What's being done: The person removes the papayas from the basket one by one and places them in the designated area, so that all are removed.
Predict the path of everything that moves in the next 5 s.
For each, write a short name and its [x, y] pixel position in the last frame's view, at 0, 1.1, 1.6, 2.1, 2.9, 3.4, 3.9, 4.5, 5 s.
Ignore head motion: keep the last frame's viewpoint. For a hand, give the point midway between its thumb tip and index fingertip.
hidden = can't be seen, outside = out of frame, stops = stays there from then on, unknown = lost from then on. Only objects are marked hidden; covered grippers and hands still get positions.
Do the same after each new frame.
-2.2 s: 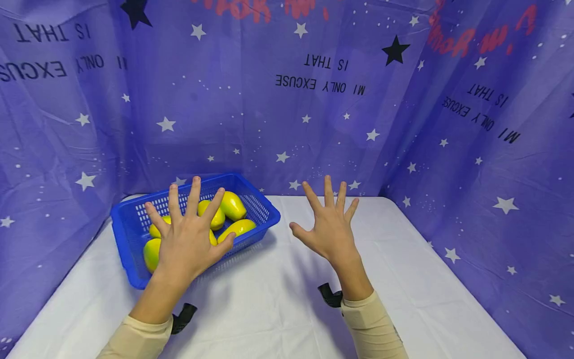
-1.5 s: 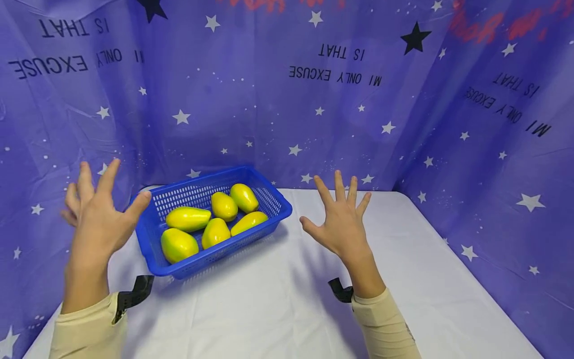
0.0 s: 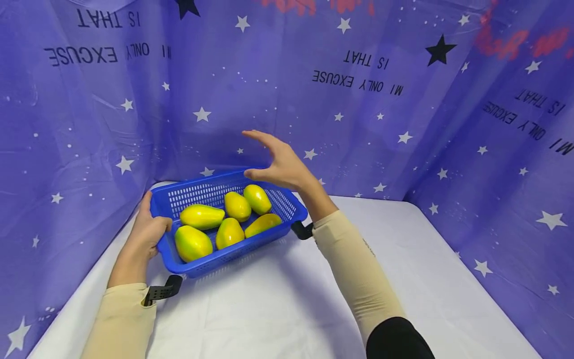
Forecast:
yellow-green papaya: [202, 216] [199, 217] [198, 204] [223, 170] [302, 175] [319, 201] [322, 208] stops
right hand: [242, 154] [190, 220] [191, 201] [221, 163] [305, 167] [319, 193] [321, 201] stops

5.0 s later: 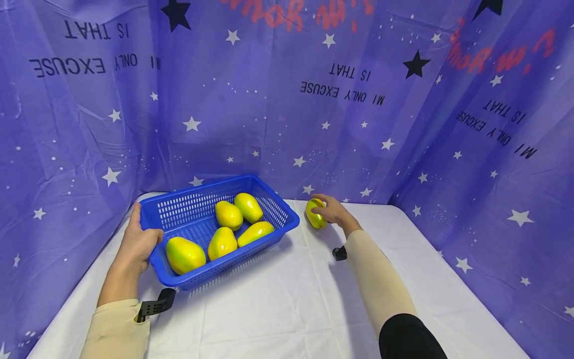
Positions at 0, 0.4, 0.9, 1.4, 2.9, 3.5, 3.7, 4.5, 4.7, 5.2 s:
yellow-green papaya: [317, 213] [331, 214] stops
yellow-green papaya: [229, 215] [229, 215] [229, 215] [229, 215] [229, 215] [225, 217] [224, 217] [237, 183] [248, 178] [286, 172]
right hand: [310, 203] [321, 186] [303, 155] [259, 153] [209, 196] [214, 214] [214, 214] [230, 179] [241, 174] [280, 167]

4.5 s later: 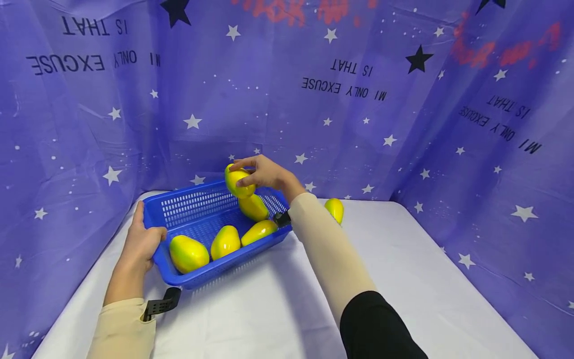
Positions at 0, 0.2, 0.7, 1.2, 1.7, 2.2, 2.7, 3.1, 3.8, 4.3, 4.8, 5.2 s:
yellow-green papaya: [239, 181] [250, 176] [288, 169] [325, 174] [347, 188] [362, 205] [362, 216] stops
right hand: [232, 177] [243, 172] [282, 165] [321, 171] [344, 184] [358, 200] [359, 211] [358, 209] [361, 194] [349, 166] [320, 152] [288, 152]

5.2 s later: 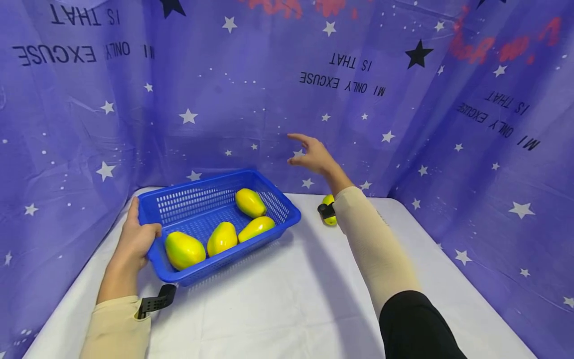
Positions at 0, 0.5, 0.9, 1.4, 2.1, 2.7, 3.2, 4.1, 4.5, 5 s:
yellow-green papaya: [250, 202] [250, 202] [250, 202] [250, 202] [246, 207] [241, 204] [239, 187] [310, 166] [349, 168] [377, 184]
right hand: [286, 148] [253, 156] [240, 165] [237, 184] [236, 204] [234, 197] [236, 179] [309, 159] [348, 162] [378, 178]

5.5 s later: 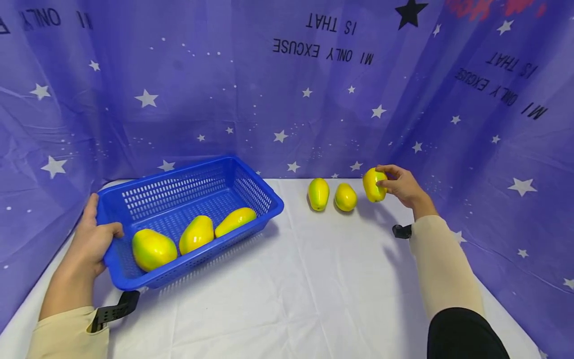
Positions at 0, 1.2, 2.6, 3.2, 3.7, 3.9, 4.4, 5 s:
yellow-green papaya: [375, 184] [367, 204] stops
left hand: [105, 213] [101, 213] [96, 214] [92, 214] stops
right hand: [376, 177] [367, 192] [289, 135] [219, 141] [157, 165] [143, 174] [126, 203] [128, 238]

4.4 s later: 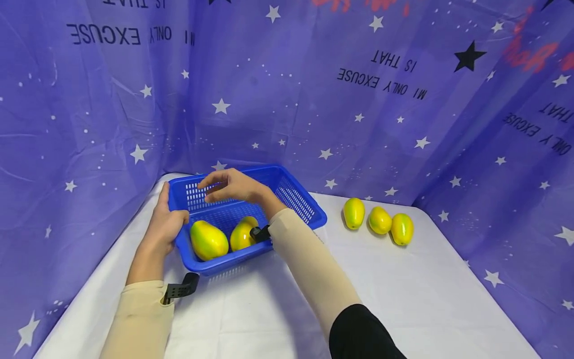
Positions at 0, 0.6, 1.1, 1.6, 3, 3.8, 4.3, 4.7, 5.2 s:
yellow-green papaya: [209, 240] [209, 241] [203, 213] [203, 224] [212, 203] [261, 183] [315, 180] [343, 191] [365, 213]
right hand: [200, 196] [198, 227] [198, 208] [193, 213] [203, 195] [261, 174] [319, 172] [347, 184] [368, 208]

